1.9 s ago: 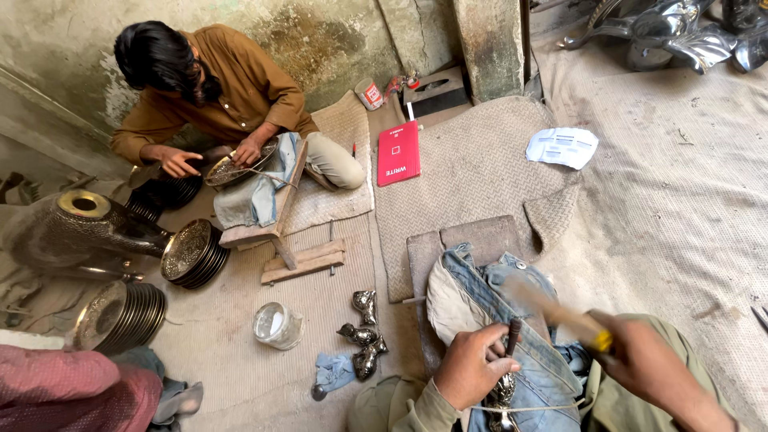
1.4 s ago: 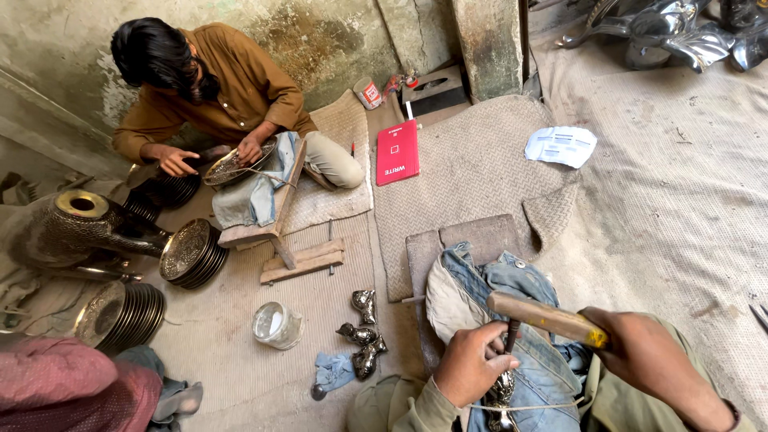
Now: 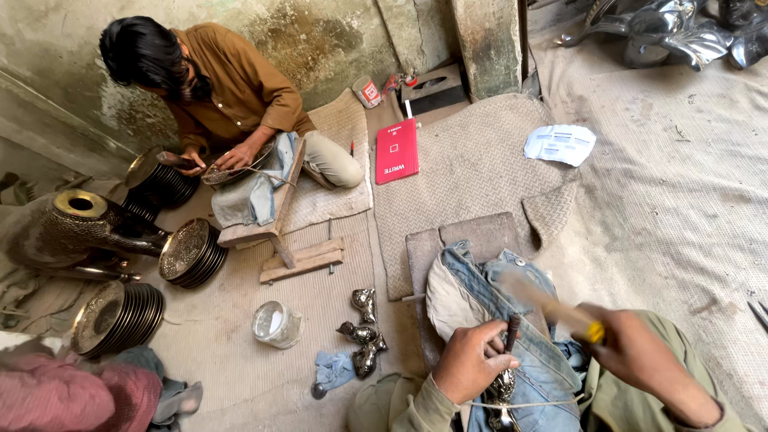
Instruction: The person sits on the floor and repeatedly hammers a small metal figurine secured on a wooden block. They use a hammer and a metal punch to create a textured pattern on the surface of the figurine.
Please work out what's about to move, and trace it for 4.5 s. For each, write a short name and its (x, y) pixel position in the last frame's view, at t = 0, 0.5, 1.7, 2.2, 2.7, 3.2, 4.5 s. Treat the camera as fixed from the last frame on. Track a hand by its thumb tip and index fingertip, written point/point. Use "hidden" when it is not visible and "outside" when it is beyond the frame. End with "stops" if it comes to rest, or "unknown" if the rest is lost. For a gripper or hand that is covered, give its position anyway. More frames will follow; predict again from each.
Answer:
flat bar hammer with yellow band: (554, 307) (550, 320) (548, 321) (566, 294) (537, 303) (542, 292) (543, 287)
dark metal punch: (511, 338) (511, 340) (509, 340) (495, 332) (500, 330) stops
left hand: (518, 362)/(513, 331) (518, 364)/(513, 331) (514, 360)/(514, 334) (510, 351)/(498, 329) stops
right hand: (573, 338)/(573, 319) (578, 345)/(569, 319) (582, 341)/(581, 321) (573, 336)/(576, 303) (581, 319)/(553, 279) (588, 315)/(563, 284) (594, 321)/(562, 282)

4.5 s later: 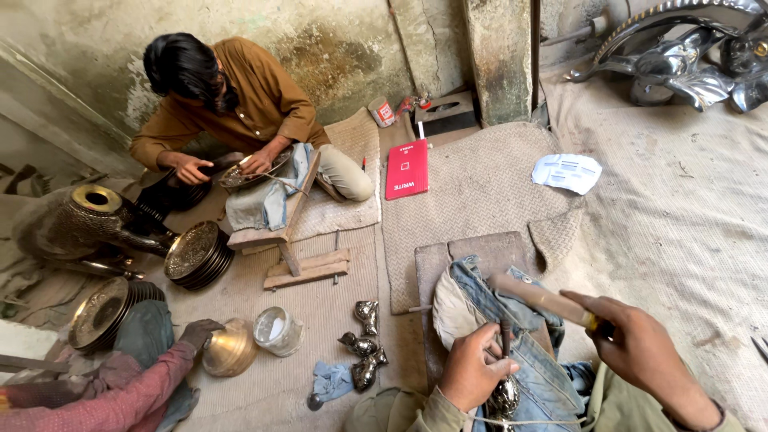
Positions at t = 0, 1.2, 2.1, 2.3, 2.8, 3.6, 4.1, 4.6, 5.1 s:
flat bar hammer with yellow band: (548, 302) (539, 313) (540, 311) (541, 310) (544, 302) (537, 308) (537, 315) (534, 319) (525, 302)
dark metal punch: (505, 340) (500, 339) (498, 339) (497, 338) (496, 345) (496, 342) (494, 341) (492, 344) (483, 351)
left hand: (517, 364)/(511, 335) (510, 360)/(508, 330) (509, 363)/(506, 335) (508, 362)/(506, 331) (504, 366)/(505, 335) (505, 366)/(505, 339) (503, 366)/(503, 339) (500, 366)/(500, 342) (494, 369)/(492, 344)
right hand: (597, 339)/(567, 299) (591, 331)/(556, 289) (590, 333)/(552, 294) (593, 334)/(558, 297) (587, 331)/(563, 285) (583, 331)/(558, 290) (589, 329)/(554, 297) (591, 334)/(550, 294) (575, 326)/(540, 287)

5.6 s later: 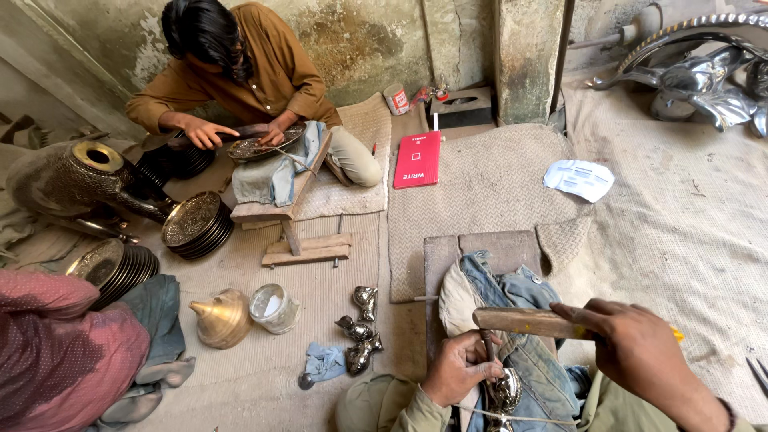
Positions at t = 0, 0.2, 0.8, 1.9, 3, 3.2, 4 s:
flat bar hammer with yellow band: (536, 323) (537, 321) (534, 296) (523, 312) (521, 311) (531, 304) (581, 319)
left hand: (500, 367)/(498, 344) (500, 367)/(498, 344) (498, 364)/(495, 343) (494, 357)/(492, 336) (485, 358)/(476, 352) (361, 373)/(342, 359) (286, 421)/(276, 421)
right hand: (590, 334)/(555, 295) (591, 336)/(552, 291) (590, 335)/(550, 289) (588, 323)/(544, 291) (577, 321)/(544, 297) (584, 321)/(552, 292) (569, 364)/(572, 336)

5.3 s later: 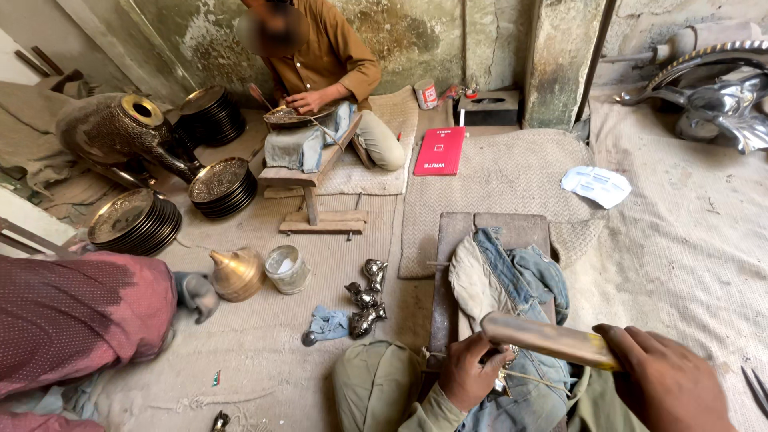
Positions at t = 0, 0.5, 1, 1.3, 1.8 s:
right hand: (615, 370)/(603, 328) (622, 369)/(609, 338) (630, 370)/(618, 336) (633, 372)/(620, 340) (632, 380)/(620, 344)

